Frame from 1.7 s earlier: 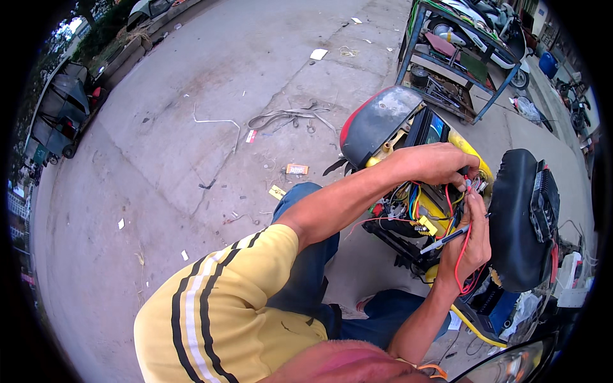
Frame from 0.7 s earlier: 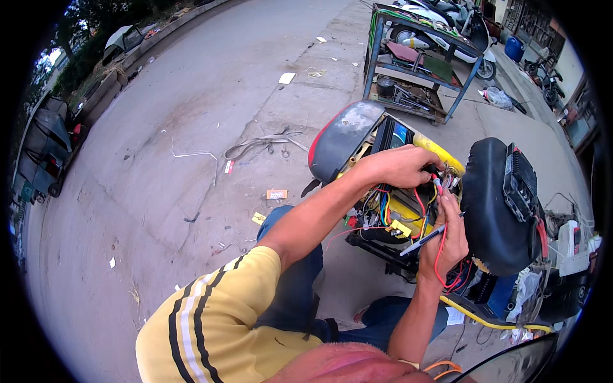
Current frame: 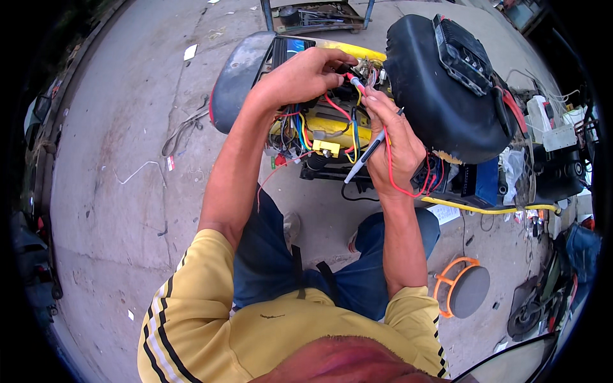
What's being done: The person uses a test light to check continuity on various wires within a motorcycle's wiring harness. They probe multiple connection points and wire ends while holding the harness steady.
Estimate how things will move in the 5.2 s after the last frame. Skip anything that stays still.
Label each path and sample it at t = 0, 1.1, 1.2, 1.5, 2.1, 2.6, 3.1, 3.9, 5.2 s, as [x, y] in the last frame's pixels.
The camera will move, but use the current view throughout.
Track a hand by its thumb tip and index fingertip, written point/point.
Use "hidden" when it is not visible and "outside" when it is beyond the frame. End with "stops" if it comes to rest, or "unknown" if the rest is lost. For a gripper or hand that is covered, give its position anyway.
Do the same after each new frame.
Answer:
grey test probe with black lead: [366, 156] [366, 147] [365, 148] [368, 145] [368, 143] [372, 149] [369, 157] [373, 161] [375, 167]
multicolored wiring harness with yellow terminal block: [329, 129] [339, 130] [339, 132] [342, 130] [340, 130] [335, 129] [328, 130] [333, 131] [334, 131]
left hand: [337, 81]/[353, 64] [359, 93]/[360, 69] [359, 94]/[360, 71] [360, 91]/[361, 76] [358, 92]/[358, 77] [358, 91]/[355, 75] [341, 84]/[356, 64] stops
right hand: [369, 109]/[372, 99] [372, 101]/[372, 84] [372, 101]/[372, 83] [375, 99]/[374, 83] [376, 106]/[388, 76] [379, 106]/[382, 85] [378, 113]/[381, 101] [381, 119]/[385, 110] [382, 125]/[384, 120]

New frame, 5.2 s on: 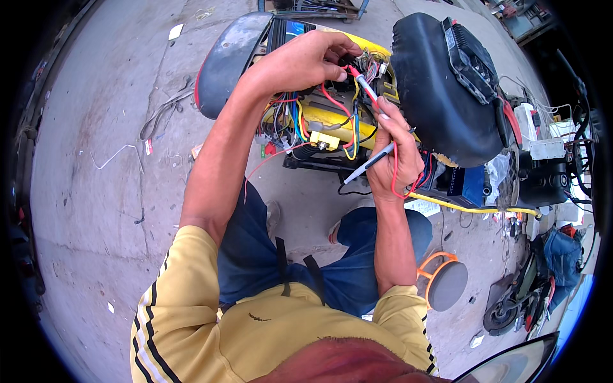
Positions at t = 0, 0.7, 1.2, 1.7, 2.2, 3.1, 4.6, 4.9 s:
red-tipped test probe with red lead: [365, 84] [360, 78] [360, 75] [361, 75] [362, 74] hidden [327, 43] [336, 36]
grey test probe with black lead: [370, 163] [354, 155] [355, 150] [363, 144] [362, 138] [421, 229] [352, 181] [361, 178]
multicolored wiring harness with yellow terminal block: [327, 122] [325, 119] [323, 117] [333, 118] [331, 117] [317, 113] [300, 114] [305, 115]
left hand: [340, 74]/[357, 52] [343, 73]/[353, 51] [345, 75]/[351, 50] [357, 80]/[361, 55] [353, 78]/[359, 66] [353, 64]/[354, 61] [336, 57]/[337, 51] [342, 57]/[341, 49]
right hand: [380, 120]/[384, 116] [373, 120]/[370, 101] [373, 115]/[370, 95] [377, 99]/[375, 85] [375, 95]/[374, 82] [407, 178]/[410, 153] [330, 156]/[326, 152] [335, 153]/[333, 150]

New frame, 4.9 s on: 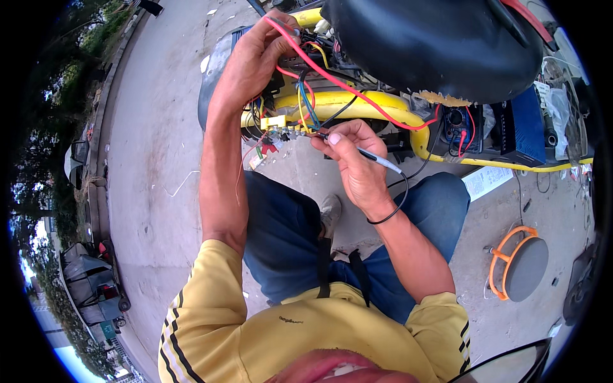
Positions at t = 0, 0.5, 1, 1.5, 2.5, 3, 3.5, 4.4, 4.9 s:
red-tipped test probe with red lead: [281, 23] [313, 21] [314, 26] [333, 46] [337, 52] [338, 50] [329, 57] stops
grey test probe with black lead: [373, 157] [393, 163] [391, 126] [341, 79] [393, 116] [397, 117] [379, 131] [360, 136] [378, 130]
multicolored wiring harness with yellow terminal block: [284, 109] [308, 101] [302, 99] [320, 107] [325, 103] [324, 102] [320, 108] [308, 111] [314, 110]
left hand: [297, 38]/[296, 31] [310, 39]/[307, 29] [313, 45]/[311, 32] [326, 58]/[329, 41] [326, 51]/[331, 30] [322, 53]/[329, 33] [315, 56]/[324, 30] [308, 54]/[318, 32] [313, 54]/[317, 32]
right hand: [332, 136]/[332, 134] [358, 140]/[359, 142] [360, 86]/[358, 39] [310, 52]/[316, 43] [366, 75]/[365, 53] [370, 75]/[368, 53] [357, 80]/[355, 59] [346, 79]/[340, 62] [360, 81]/[349, 61]

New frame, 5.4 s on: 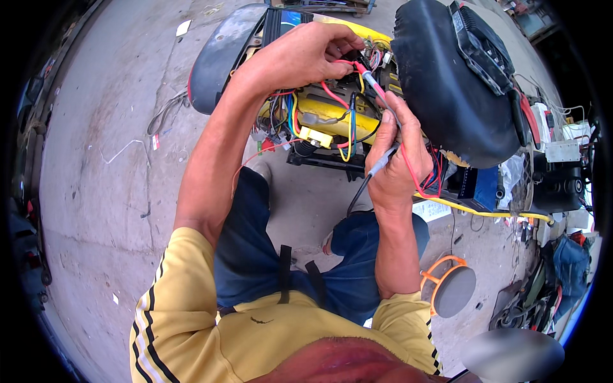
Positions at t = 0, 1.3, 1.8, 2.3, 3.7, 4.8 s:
red-tipped test probe with red lead: [371, 80] [361, 75] [370, 73] [371, 67] [376, 71] [383, 75]
grey test probe with black lead: [385, 159] [372, 123] [388, 114] [395, 108] [397, 124] [397, 161]
multicolored wiring harness with yellow terminal block: [321, 119] [317, 116] [335, 114] [337, 112] [332, 111] [319, 109]
left hand: [345, 67]/[356, 47] [342, 64]/[355, 45] [364, 74]/[373, 57] [366, 71]/[371, 59] [365, 66]/[368, 57] [361, 59]/[366, 58]
right hand: [390, 114]/[392, 93] [374, 93]/[376, 80] [383, 90]/[386, 79] [385, 84]/[389, 71] [387, 89]/[392, 74] [380, 118]/[404, 92]

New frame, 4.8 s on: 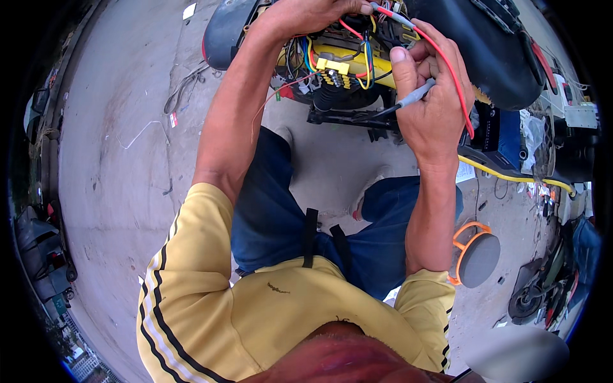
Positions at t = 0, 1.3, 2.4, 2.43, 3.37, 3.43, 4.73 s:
red-tipped test probe with red lead: [394, 16] hidden [361, 1] [361, 0] [390, 1] outside [414, 90]
grey test probe with black lead: [417, 94] [380, 130] [367, 125] [367, 125] [411, 148] [424, 151] [445, 153]
multicolored wiring harness with yellow terminal block: [334, 55] [331, 54] [321, 54] [321, 53] [331, 58] [332, 58] [327, 51]
left hand: [371, 5]/[375, 5] [368, 3]/[367, 2] [359, 2]/outside [358, 2]/outside [370, 5]/[366, 3] [371, 6]/[368, 3] [356, 4]/[365, 1]
right hand: [395, 53]/[415, 27] [348, 98]/[353, 90] [336, 93]/[338, 88] [336, 94]/[339, 89] [397, 104]/[390, 96] [414, 102]/[406, 89] [449, 102]/[433, 94]

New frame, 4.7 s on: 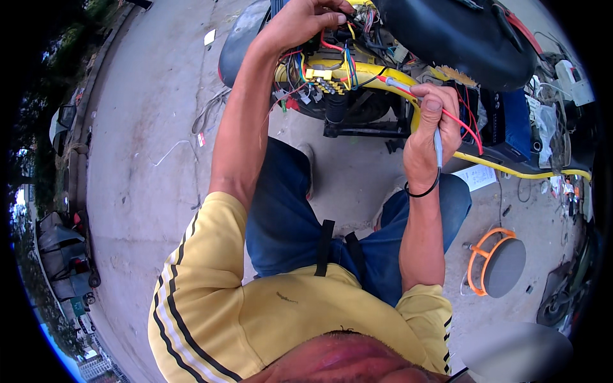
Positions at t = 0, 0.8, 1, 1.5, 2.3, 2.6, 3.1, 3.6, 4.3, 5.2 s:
red-tipped test probe with red lead: [397, 85] [370, 123] [365, 116] [372, 118] [373, 120] [373, 121] [366, 117] [369, 116] [368, 116] [367, 121]
grey test probe with black lead: [438, 142] [404, 86] [404, 72] [421, 75] [422, 82] [420, 82] [420, 79] [423, 78] [421, 80] [413, 82]
multicolored wiring harness with yellow terminal block: [325, 65] [322, 61] [323, 59] [335, 51] [339, 56] [335, 57] [335, 55] [337, 54] [337, 55] [330, 64]
left hand: [342, 18]/[350, 13] [336, 10]/[347, 7] [336, 11]/[346, 7] [339, 10]/[350, 5] [344, 7]/[358, 2] [341, 6]/outside [344, 7]/[352, 1] [345, 10]/[354, 1] [344, 16]/outside [345, 28]/[354, 7]
right hand: [430, 90]/[418, 87] [363, 65]/[351, 73] [353, 59]/[352, 68] [367, 56]/[383, 76] [373, 64]/[387, 86] [369, 64]/[373, 76] [368, 57]/[369, 67] [371, 58]/[384, 79] [370, 57]/[381, 77] [363, 67]/[364, 72]

